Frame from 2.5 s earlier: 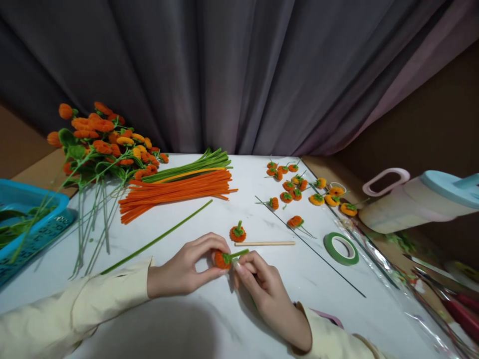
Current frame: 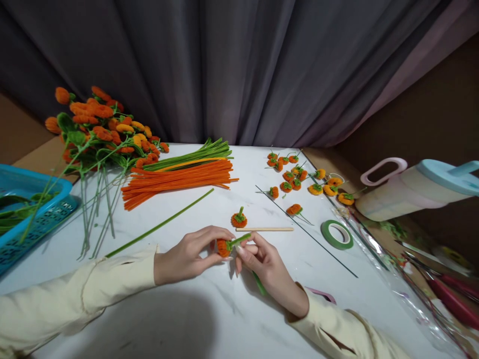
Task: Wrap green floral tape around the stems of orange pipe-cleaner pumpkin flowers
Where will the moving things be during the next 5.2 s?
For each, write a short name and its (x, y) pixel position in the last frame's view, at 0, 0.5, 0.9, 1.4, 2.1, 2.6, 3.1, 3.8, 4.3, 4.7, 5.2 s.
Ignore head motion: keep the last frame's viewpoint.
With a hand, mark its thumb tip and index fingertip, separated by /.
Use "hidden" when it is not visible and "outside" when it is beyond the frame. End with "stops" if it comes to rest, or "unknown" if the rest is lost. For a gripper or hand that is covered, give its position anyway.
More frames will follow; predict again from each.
orange pipe-cleaner flower with green stem: (226, 247) (227, 254) (227, 258) (228, 258) (228, 257) (227, 256) (227, 253) (227, 255) (227, 262) stops
left hand: (227, 256)/(233, 242) (224, 260)/(236, 248) (222, 259)/(238, 255) (223, 259)/(237, 255) (223, 259)/(236, 256) (223, 259)/(235, 256) (231, 262)/(232, 254) (231, 268)/(229, 251) (221, 261)/(233, 261) (218, 260)/(234, 264) (218, 260)/(234, 258)
right hand: (239, 245)/(243, 252) (237, 248)/(239, 255) (235, 247)/(240, 257) (238, 245)/(242, 256) (237, 247)/(240, 257) (237, 251)/(238, 254) (240, 256)/(239, 254) (241, 254)/(240, 255) (239, 253)/(239, 257) (236, 254)/(240, 259) (241, 254)/(239, 259)

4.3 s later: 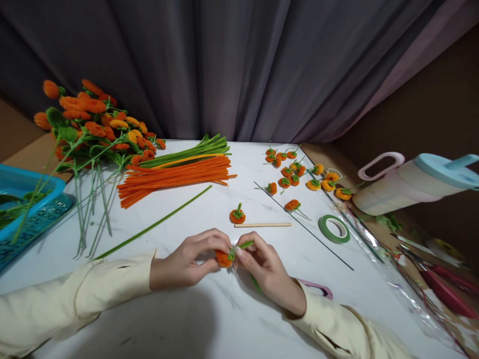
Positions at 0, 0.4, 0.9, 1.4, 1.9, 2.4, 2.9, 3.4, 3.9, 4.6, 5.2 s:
strip of green floral tape: (255, 281) (255, 285) (256, 285) (255, 282) (254, 284) (251, 286) (250, 287) (255, 291) (255, 290) (255, 288) (257, 286)
left hand: (219, 257)/(231, 256) (217, 257)/(233, 260) (217, 256)/(233, 254) (217, 255)/(232, 257) (215, 255)/(233, 256) (215, 254)/(234, 255) (215, 254)/(234, 257) (227, 263)/(230, 263) (232, 267)/(229, 260) (233, 261)/(230, 251) (233, 257)/(231, 252)
right hand: (237, 249)/(237, 253) (235, 250)/(238, 254) (239, 250)/(238, 255) (241, 247)/(235, 251) (236, 249)/(235, 253) (234, 247)/(235, 253) (234, 250)/(236, 255) (236, 260)/(238, 256) (238, 261)/(236, 254) (235, 254)/(239, 260) (232, 259)/(238, 263)

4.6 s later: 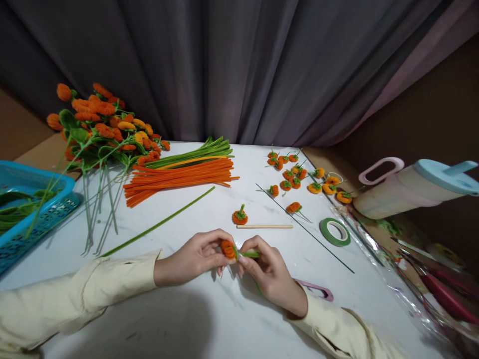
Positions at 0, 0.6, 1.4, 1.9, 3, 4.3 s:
orange pipe-cleaner flower with green stem: (230, 249) (231, 252) (228, 247) (232, 254) (227, 258) (232, 262)
strip of green floral tape: (258, 287) (260, 285) (270, 281) hidden (260, 286) hidden
left hand: (237, 260)/(234, 251) (237, 257)/(234, 252) (235, 257)/(234, 248) (232, 252)/(239, 247) (230, 263)/(233, 259) (222, 257)/(236, 258)
right hand: (239, 254)/(243, 260) (236, 259)/(242, 262) (241, 250)/(239, 256) (251, 256)/(240, 257) (242, 250)/(240, 255) (239, 252)/(240, 257)

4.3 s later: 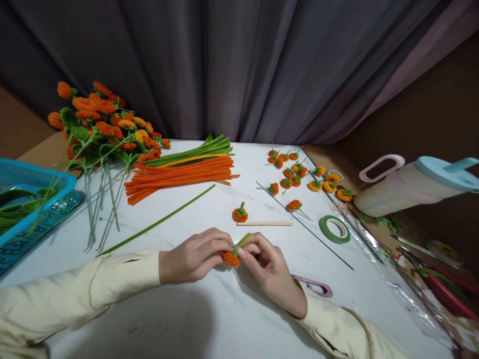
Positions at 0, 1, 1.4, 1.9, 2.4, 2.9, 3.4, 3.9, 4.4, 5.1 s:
orange pipe-cleaner flower with green stem: (232, 257) (233, 256) (232, 256) (231, 257) (232, 256) (232, 253) (229, 259) (232, 244) (227, 255) (230, 249)
strip of green floral tape: hidden hidden (257, 288) (257, 285) (260, 289) (262, 288) (264, 287) (267, 286) (269, 284) (263, 285)
left hand: (222, 253)/(236, 254) (225, 253)/(239, 249) (223, 253)/(238, 250) (226, 252)/(237, 254) (237, 258)/(233, 251) (236, 257)/(234, 249) (232, 262)/(233, 252) (230, 236)/(237, 234) (230, 265)/(234, 259) (233, 258)/(234, 256)
right hand: (238, 248)/(240, 253) (239, 248)/(241, 253) (239, 248)/(241, 254) (238, 248)/(239, 251) (244, 254)/(243, 256) (244, 253)/(243, 252) (248, 263)/(237, 264) (245, 251)/(239, 256) (236, 257)/(235, 262) (240, 253)/(238, 258)

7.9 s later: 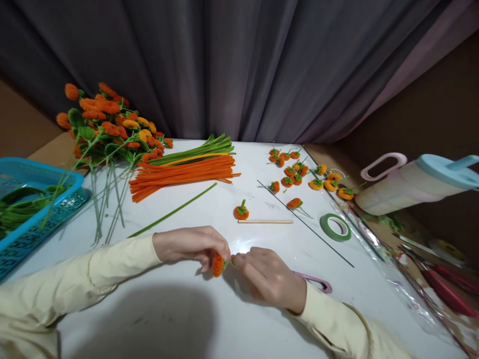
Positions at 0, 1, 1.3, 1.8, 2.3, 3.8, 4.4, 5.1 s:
orange pipe-cleaner flower with green stem: (219, 264) (228, 248) (228, 243) (227, 234) (231, 244) (234, 242) (231, 241) (231, 246)
strip of green floral tape: hidden (264, 282) (270, 275) (271, 264) (265, 273) (263, 270) (262, 275) (261, 276)
left hand: (227, 259)/(225, 267) (235, 236)/(226, 264) (236, 243)/(232, 238) (232, 247)/(232, 235) (231, 251)/(237, 240) (228, 240)/(242, 242) (216, 244)/(241, 250) (217, 244)/(239, 244)
right hand: (245, 268)/(228, 265) (239, 253)/(240, 267) (238, 247)/(237, 256) (243, 238)/(241, 243) (238, 240)/(231, 240) (241, 235)/(243, 240) (238, 240)/(238, 242) (238, 242)/(237, 246)

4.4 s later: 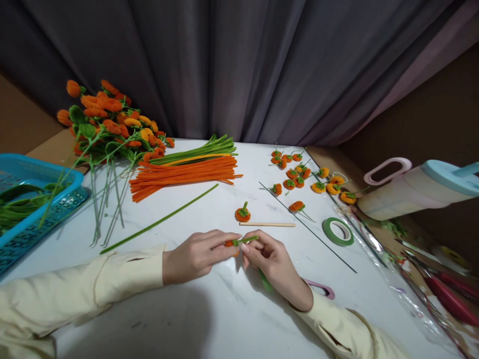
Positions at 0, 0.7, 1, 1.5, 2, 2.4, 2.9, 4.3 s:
orange pipe-cleaner flower with green stem: (233, 244) (233, 250) (233, 252) (236, 253) stops
left hand: (218, 247)/(243, 253) (218, 247)/(241, 248) (220, 248)/(242, 250) (227, 256)/(245, 247) (227, 254)/(245, 250) (228, 257)/(243, 253) (229, 256)/(242, 254) (226, 251)/(241, 248)
right hand: (241, 244)/(240, 245) (240, 246)/(240, 250) (240, 246)/(238, 251) (243, 243)/(242, 251) (241, 248)/(245, 257) (239, 247)/(244, 257) (239, 245)/(245, 251) (241, 244)/(240, 246)

